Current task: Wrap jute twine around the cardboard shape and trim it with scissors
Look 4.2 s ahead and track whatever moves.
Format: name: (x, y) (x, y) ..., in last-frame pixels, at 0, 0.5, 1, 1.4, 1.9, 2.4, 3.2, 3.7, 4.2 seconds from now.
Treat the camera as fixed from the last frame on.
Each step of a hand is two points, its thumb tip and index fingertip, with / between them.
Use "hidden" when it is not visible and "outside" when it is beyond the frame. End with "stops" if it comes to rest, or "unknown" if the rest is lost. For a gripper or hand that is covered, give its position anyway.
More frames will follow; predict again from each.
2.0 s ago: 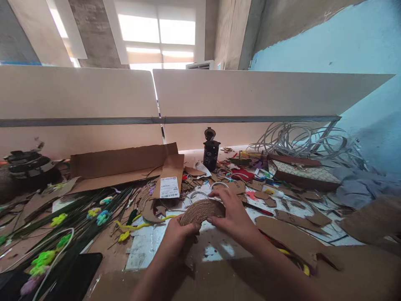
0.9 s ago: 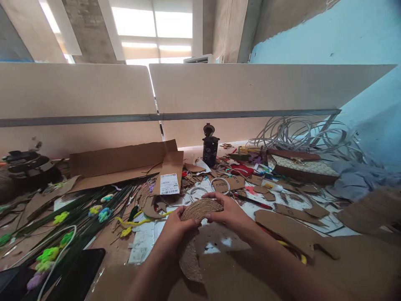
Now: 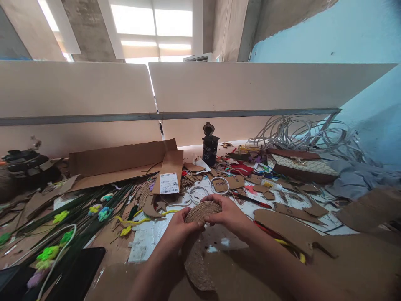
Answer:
scissors with yellow and red handles: (281, 242) (281, 242) (281, 242) (281, 242) (281, 242) (281, 242) (250, 232) (252, 234) (250, 238)
left hand: (208, 223)/(204, 213) (201, 221)/(197, 208) (200, 219)/(198, 211) (204, 222)/(201, 211) (203, 219)/(199, 217) (204, 219)/(201, 215) (195, 213)/(191, 213) (194, 214)/(191, 213) (194, 216)/(194, 215)
right hand: (206, 220)/(202, 204) (206, 209)/(205, 196) (207, 209)/(207, 206) (202, 211)/(203, 213) (202, 212)/(204, 215) (203, 212)/(206, 216) (246, 223)/(238, 220) (271, 237)/(257, 231) (266, 232)/(255, 230)

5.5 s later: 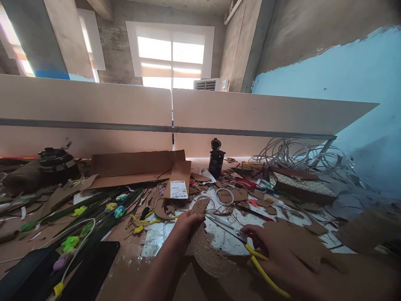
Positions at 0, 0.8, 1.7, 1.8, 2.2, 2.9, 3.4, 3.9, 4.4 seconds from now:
twine-covered cardboard crescent: (201, 244) (202, 245) (201, 245) (200, 245) (200, 245) (201, 247) (202, 250) (193, 234) (206, 241)
scissors with yellow and red handles: (244, 240) (241, 234) (238, 235) (238, 235) (238, 236) (238, 238) (237, 237) (240, 240) (258, 231)
left hand: (204, 217)/(203, 217) (206, 220)/(206, 217) (205, 219)/(202, 217) (204, 219)/(202, 216) (205, 219)/(202, 217) (206, 221)/(204, 218) (208, 223)/(206, 219) (199, 210)/(195, 209) (213, 217)/(208, 214)
right hand: (247, 253)/(242, 236) (250, 249)/(239, 230) (242, 246)/(237, 230) (242, 245)/(237, 229) (239, 247)/(236, 230) (238, 246)/(234, 230) (236, 246)/(234, 228) (251, 244)/(240, 234) (210, 215)/(212, 216)

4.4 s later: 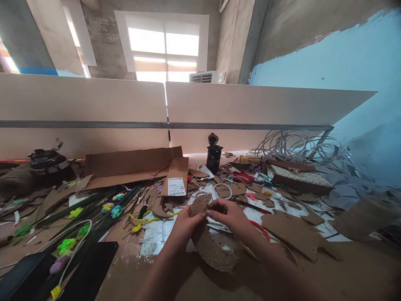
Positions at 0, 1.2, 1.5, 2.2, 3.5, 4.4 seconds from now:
twine-covered cardboard crescent: (204, 238) (208, 242) (207, 238) (212, 245) stops
left hand: (211, 214)/(206, 210) (216, 217)/(212, 212) (219, 216)/(212, 215) (220, 218)/(215, 215) (215, 216)/(213, 212) (218, 221)/(216, 208)

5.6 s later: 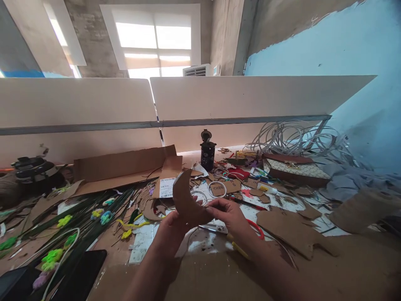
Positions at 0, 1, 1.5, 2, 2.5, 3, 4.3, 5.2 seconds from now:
twine-covered cardboard crescent: (186, 207) (180, 205) (172, 201) (166, 198) (170, 200) (169, 202) (173, 205) (176, 207)
scissors with yellow and red handles: (229, 235) (229, 235) (229, 235) (228, 233) (230, 230) (243, 226) (235, 235) (234, 235)
left hand: (182, 209)/(193, 202) (196, 214)/(194, 202) (190, 208)/(190, 205) (178, 203)/(179, 199) (181, 208)/(183, 203) (180, 210)/(183, 205) (187, 215)/(191, 207) (188, 217)/(195, 207)
right hand: (206, 209)/(208, 209) (208, 206)/(209, 205) (203, 213)/(204, 210) (239, 229)/(232, 230) (248, 240)/(233, 224) (247, 247)/(235, 223) (234, 248)/(231, 233) (230, 251)/(230, 239)

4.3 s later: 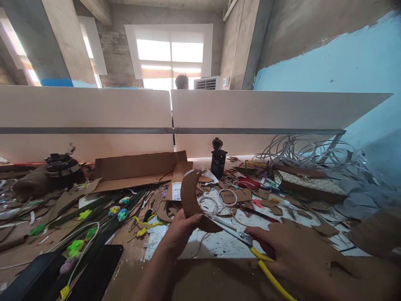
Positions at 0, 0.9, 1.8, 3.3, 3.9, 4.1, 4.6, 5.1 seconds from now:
twine-covered cardboard crescent: (190, 206) (193, 208) (192, 208) (196, 210) (194, 209) (193, 207) (183, 203) (219, 241)
scissors with yellow and red handles: (249, 242) (247, 242) (247, 240) (246, 239) (245, 237) (245, 236) (237, 236) (260, 232)
left hand: (204, 216)/(206, 209) (206, 218)/(211, 210) (205, 218)/(208, 210) (208, 223)/(210, 210) (208, 221)/(211, 209) (206, 218)/(208, 210) (201, 211)/(199, 207) (219, 225)/(220, 215)
right hand: (249, 254)/(245, 239) (245, 256)/(244, 245) (248, 255)/(246, 238) (249, 250)/(247, 238) (250, 250)/(248, 240) (250, 250)/(247, 238) (250, 244)/(235, 229) (217, 209)/(218, 219)

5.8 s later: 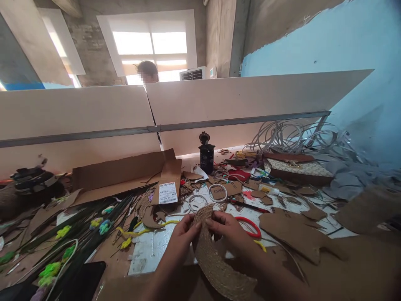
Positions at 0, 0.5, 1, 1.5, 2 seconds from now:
twine-covered cardboard crescent: (209, 259) (211, 235) (189, 216) (186, 214) (180, 248)
left hand: (204, 223)/(204, 217) (213, 235)/(212, 224) (194, 216)/(193, 212) (194, 224)/(193, 216) (208, 228)/(210, 225)
right hand: (204, 222)/(203, 224) (215, 204)/(213, 209) (206, 225)/(212, 226) (210, 213)/(212, 215) (209, 226)/(208, 215)

